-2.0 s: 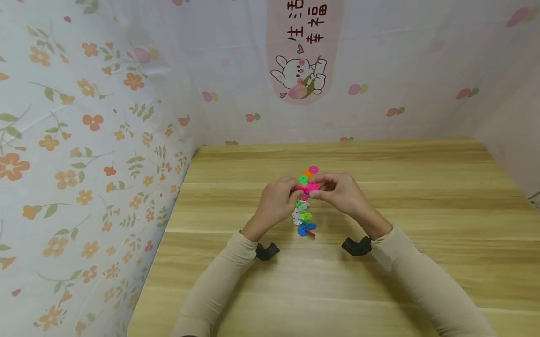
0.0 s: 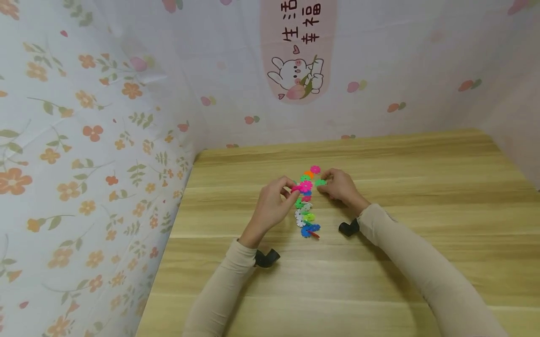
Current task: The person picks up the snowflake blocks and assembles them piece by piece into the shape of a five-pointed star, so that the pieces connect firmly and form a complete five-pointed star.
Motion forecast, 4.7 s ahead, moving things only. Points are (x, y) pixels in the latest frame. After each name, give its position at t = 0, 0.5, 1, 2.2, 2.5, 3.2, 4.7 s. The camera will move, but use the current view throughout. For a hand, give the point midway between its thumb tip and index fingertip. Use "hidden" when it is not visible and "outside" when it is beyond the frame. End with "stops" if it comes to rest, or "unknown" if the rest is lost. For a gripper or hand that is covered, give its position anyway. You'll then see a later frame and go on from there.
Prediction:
pink and blue snowflake block assembly: (305, 187) (305, 188) (310, 190) (308, 194) (307, 196) (303, 196) (280, 200)
light green snowflake block: (320, 183) (325, 190) (323, 183) (320, 189) (318, 191) (313, 188) (291, 189)
right hand: (323, 184) (328, 187) (325, 180) (321, 189) (319, 192) (314, 189) (302, 202)

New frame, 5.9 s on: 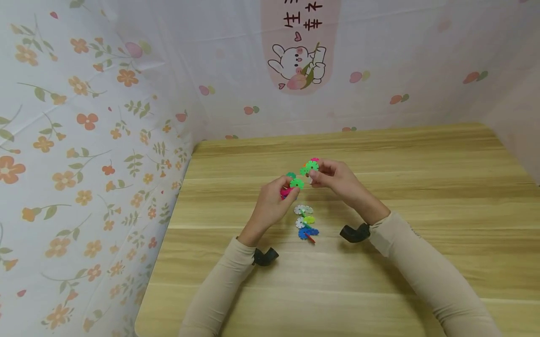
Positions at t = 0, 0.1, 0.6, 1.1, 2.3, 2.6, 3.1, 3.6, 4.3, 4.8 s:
pink and blue snowflake block assembly: (285, 193) (287, 193) (290, 194) (290, 193) (290, 201) (291, 209) stops
light green snowflake block: (297, 184) (299, 184) (300, 187) (300, 188) (299, 191) (301, 195) (297, 199) (291, 195) stops
green, white and pink snowflake block cluster: (311, 168) (311, 168) (309, 169) (307, 171) (302, 176) (300, 179) (291, 186) (283, 184) stops
left hand: (301, 189) (301, 190) (303, 193) (302, 193) (304, 197) (297, 183) (291, 182) (278, 178) stops
right hand: (312, 173) (311, 171) (308, 171) (307, 173) (305, 181) (305, 179) (295, 178) (300, 165) (295, 177) (300, 182)

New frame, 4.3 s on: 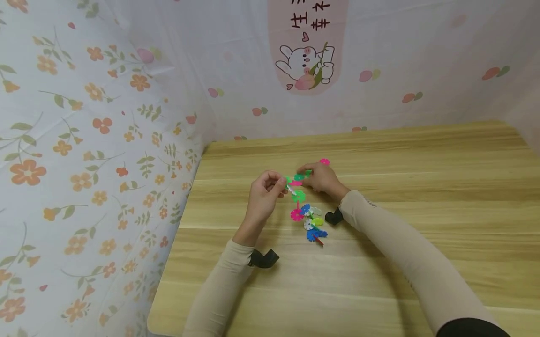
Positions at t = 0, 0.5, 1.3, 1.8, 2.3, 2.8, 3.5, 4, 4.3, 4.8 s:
pink and blue snowflake block assembly: (298, 214) (299, 215) (309, 212) (311, 213) (310, 213) (315, 214) (320, 216) (313, 221) (311, 222) (308, 222)
light green snowflake block: (299, 197) (300, 198) (311, 198) (313, 196) (311, 196) (317, 197) (318, 202) (307, 202) (304, 204) (301, 204)
green, white and pink snowflake block cluster: (292, 185) (293, 186) (305, 186) (306, 185) (305, 185) (310, 185) (301, 194) (292, 194) (289, 195) (287, 195)
teal snowflake block: (300, 177) (306, 182) (327, 182) (322, 181) (319, 182) (322, 182) (315, 186) (303, 185) (300, 187) (296, 188)
left hand: (288, 179) (288, 180) (300, 180) (301, 179) (300, 179) (304, 183) (317, 188) (308, 189) (306, 191) (303, 191)
right hand: (303, 178) (309, 183) (328, 182) (326, 181) (322, 182) (325, 182) (320, 185) (322, 160) (319, 158) (311, 168)

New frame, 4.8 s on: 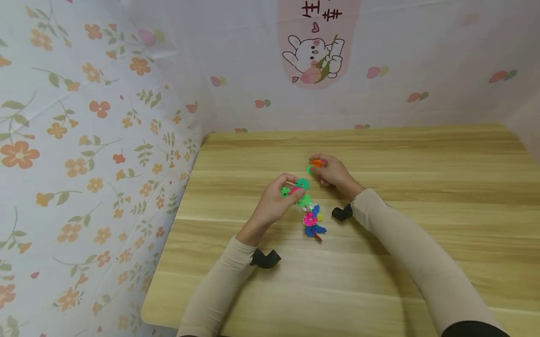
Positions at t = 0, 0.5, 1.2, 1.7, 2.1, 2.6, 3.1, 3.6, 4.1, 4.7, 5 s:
white and green snowflake block cluster: (309, 210) (309, 210) (309, 210) (309, 210) (314, 200) (321, 176) (324, 170) (319, 169) stops
right hand: (313, 164) (313, 167) (312, 203) (315, 205) (320, 204) (318, 179) (319, 169) (320, 167) (320, 166) (319, 170) (317, 171)

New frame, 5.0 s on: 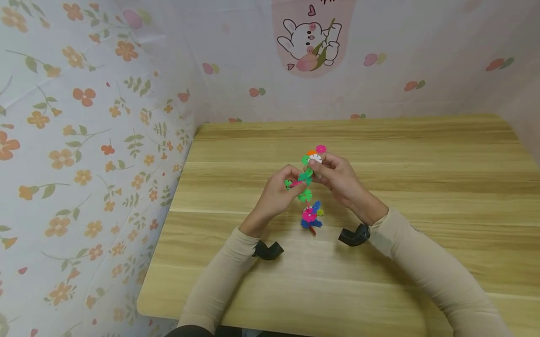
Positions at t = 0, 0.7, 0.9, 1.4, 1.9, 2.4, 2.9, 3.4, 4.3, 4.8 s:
pink and blue snowflake block assembly: (310, 214) (339, 199) (336, 204) (331, 204) (331, 205) (331, 204) (335, 205) (337, 204) (335, 206) (326, 203)
light green snowflake block: (305, 196) (323, 194) (319, 199) (315, 200) (314, 199) (314, 200) (316, 200) (319, 198) (318, 201) (309, 199)
green, white and pink snowflake block cluster: (293, 185) (307, 199) (305, 206) (301, 207) (299, 208) (299, 208) (301, 208) (303, 207) (303, 209) (294, 207)
teal snowflake block: (305, 178) (310, 183) (305, 189) (302, 190) (299, 190) (300, 191) (303, 191) (304, 190) (305, 192) (296, 194)
white and green snowflake block cluster: (315, 162) (300, 168) (295, 173) (291, 175) (288, 175) (289, 175) (292, 175) (293, 174) (293, 176) (283, 179)
light green snowflake block: (306, 159) (306, 159) (306, 159) (306, 159) (306, 159) (308, 162) (313, 170) (318, 176) (311, 178) (302, 178)
left hand: (308, 181) (300, 173) (299, 173) (294, 175) (292, 176) (292, 176) (295, 177) (297, 175) (297, 177) (301, 179)
right hand: (313, 162) (309, 168) (304, 174) (317, 148) (310, 153) (311, 162) (317, 173) (323, 177) (316, 180) (308, 180)

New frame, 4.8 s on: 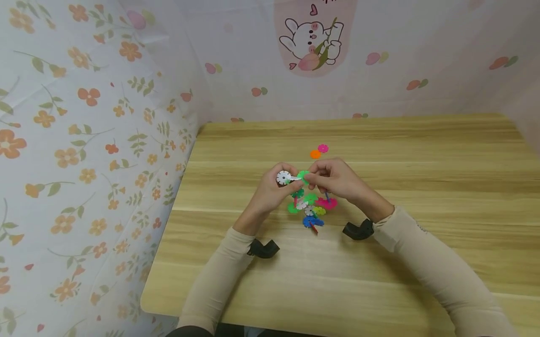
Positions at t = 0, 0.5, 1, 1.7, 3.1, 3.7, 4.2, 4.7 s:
pink and blue snowflake block assembly: (327, 202) (315, 202) (318, 203) (324, 204) (338, 194) (340, 188) (332, 195) (334, 187)
light green snowflake block: (310, 198) (297, 197) (299, 198) (305, 199) (321, 191) (326, 191) (323, 200) (321, 199)
green, white and pink snowflake block cluster: (296, 206) (283, 205) (285, 206) (291, 206) (307, 197) (318, 200) (318, 211) (318, 214)
teal snowflake block: (298, 193) (284, 190) (286, 189) (292, 191) (307, 185) (310, 189) (308, 204) (307, 206)
white and green snowflake block cluster: (284, 178) (271, 175) (273, 174) (279, 175) (293, 171) (305, 181) (292, 203) (289, 207)
light green snowflake block: (304, 177) (290, 175) (292, 174) (300, 175) (314, 168) (316, 178) (306, 193) (301, 193)
white and yellow snowflake block cluster: (315, 211) (315, 211) (310, 210) (321, 182) (330, 151) (323, 160) (309, 175) (299, 174)
left hand: (302, 178) (288, 177) (290, 176) (297, 178) (311, 171) (310, 168) (308, 172) (298, 172)
right hand: (310, 179) (320, 197) (320, 214) (323, 185) (330, 161) (323, 162) (310, 174) (322, 146)

